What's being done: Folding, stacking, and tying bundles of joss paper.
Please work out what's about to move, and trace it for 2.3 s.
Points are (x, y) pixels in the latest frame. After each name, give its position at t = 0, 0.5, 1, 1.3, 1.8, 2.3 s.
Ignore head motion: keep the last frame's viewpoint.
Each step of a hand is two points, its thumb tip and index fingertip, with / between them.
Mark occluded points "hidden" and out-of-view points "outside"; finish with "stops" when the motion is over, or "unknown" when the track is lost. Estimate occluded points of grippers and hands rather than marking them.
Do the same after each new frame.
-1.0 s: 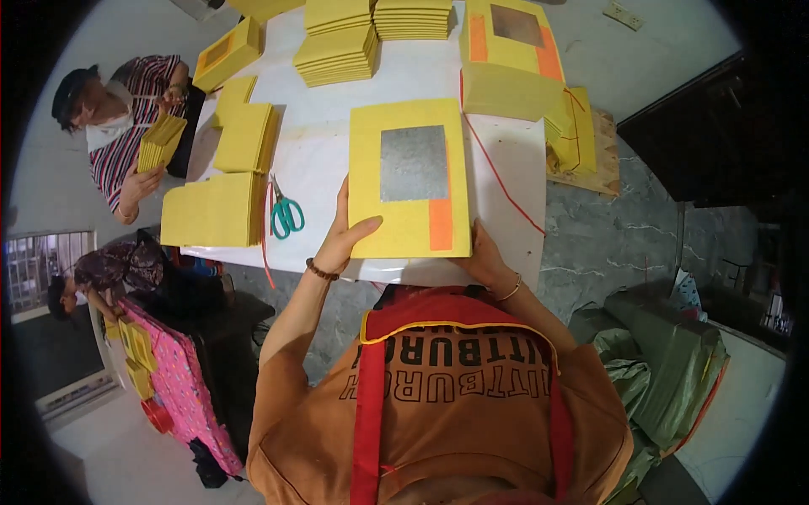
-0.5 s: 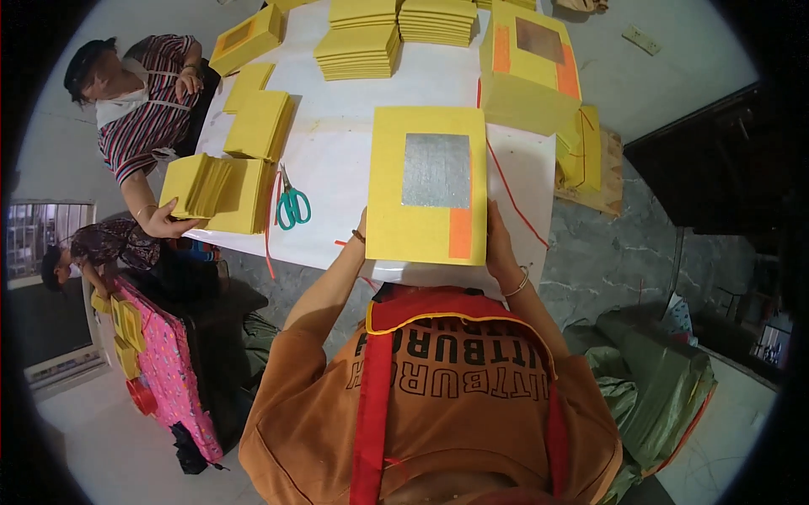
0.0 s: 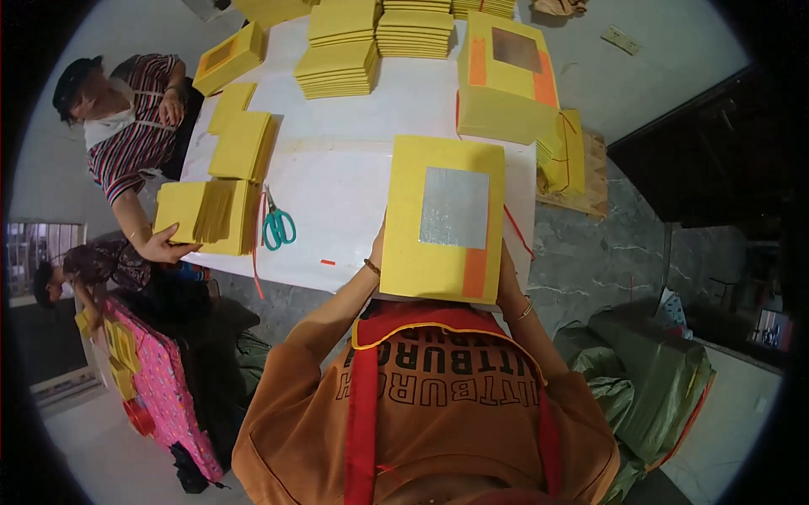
long red plastic string: (512, 221) (505, 192) (582, 77) (455, 88) (486, 71) (582, 88)
left hand: (393, 219)/(408, 209) (376, 81)/(377, 71) (443, 38)/(437, 56) outside (574, 2)/(564, 2) (594, 53)/(596, 53)
right hand: (497, 234)/(475, 231) (512, 212)/(518, 209) (574, 41)/(572, 33) (546, 101)/(536, 114) (541, 66)/(533, 65) (547, 54)/(542, 63)

